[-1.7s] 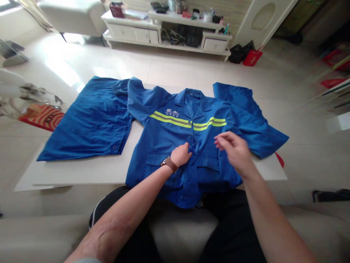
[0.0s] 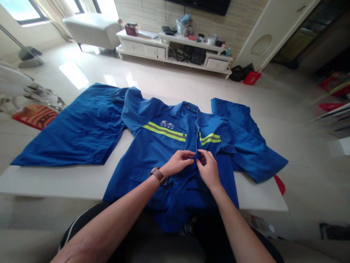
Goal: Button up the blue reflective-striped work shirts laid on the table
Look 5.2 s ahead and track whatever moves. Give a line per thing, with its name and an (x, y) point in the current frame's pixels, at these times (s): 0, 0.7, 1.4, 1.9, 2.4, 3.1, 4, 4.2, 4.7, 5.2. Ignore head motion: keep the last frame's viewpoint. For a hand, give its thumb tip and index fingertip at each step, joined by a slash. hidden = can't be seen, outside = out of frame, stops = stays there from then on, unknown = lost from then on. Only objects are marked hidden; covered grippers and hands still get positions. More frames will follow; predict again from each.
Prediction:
blue work shirt with reflective stripes: (192, 152) (191, 154) (191, 157) (191, 158) (190, 158) (189, 158) (192, 157) (192, 159) (196, 163) (193, 167)
left hand: (193, 160)/(197, 155) (182, 156)/(183, 154) (189, 158)/(191, 158) (192, 155)/(190, 158) (191, 154)/(188, 155) (190, 154)/(185, 153) (191, 159)/(190, 153) (192, 166)/(191, 164) (189, 159)/(191, 158) (184, 163)/(185, 163)
right hand: (198, 159)/(197, 151) (199, 160)/(196, 159) (196, 159)/(193, 159) (195, 160)/(190, 159) (194, 161)/(190, 155) (194, 161)/(190, 155) (194, 162)/(189, 151) (195, 158)/(193, 151) (207, 160)/(200, 153) (199, 157)/(199, 152)

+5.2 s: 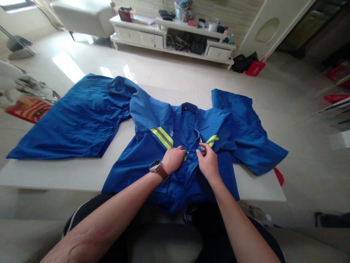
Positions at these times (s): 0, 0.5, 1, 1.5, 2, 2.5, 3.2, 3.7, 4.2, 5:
blue work shirt with reflective stripes: (191, 159) (193, 159) (191, 158) (189, 158) (189, 154) (188, 154) (187, 154) stops
left hand: (183, 156)/(184, 156) (186, 150)/(187, 149) (187, 147)/(189, 147) (190, 142)/(190, 146) (191, 141)/(188, 144) (190, 140)/(184, 137) (188, 142)/(183, 142) (188, 142)/(188, 142) (186, 144)/(185, 143) (184, 144)/(182, 144)
right hand: (198, 149)/(198, 144) (198, 152)/(195, 144) (196, 155)/(190, 146) (194, 157)/(188, 146) (195, 155)/(190, 142) (195, 154)/(189, 141) (194, 154)/(188, 141) (193, 154)/(188, 142) (194, 155)/(187, 142) (194, 155)/(185, 143)

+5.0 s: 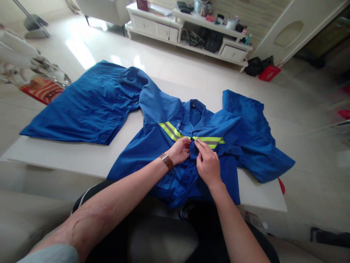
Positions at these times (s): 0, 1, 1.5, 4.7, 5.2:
blue work shirt with reflective stripes: (192, 152) (194, 149) (192, 146) (189, 159) (189, 159)
left hand: (192, 142)/(190, 142) (199, 138)/(198, 141) (194, 133)/(194, 140) unknown
right hand: (201, 154)/(193, 141) (202, 152)/(198, 136) (200, 152)/(194, 137) (184, 159)/(180, 153) (183, 160)/(178, 154)

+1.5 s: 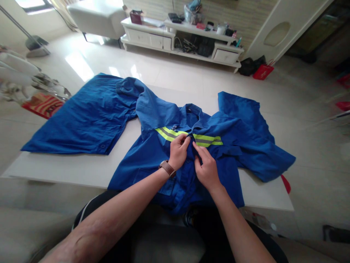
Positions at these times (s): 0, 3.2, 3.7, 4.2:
blue work shirt with reflective stripes: (190, 150) (188, 163) stops
right hand: (198, 155)/(191, 141) (183, 164)/(179, 158) stops

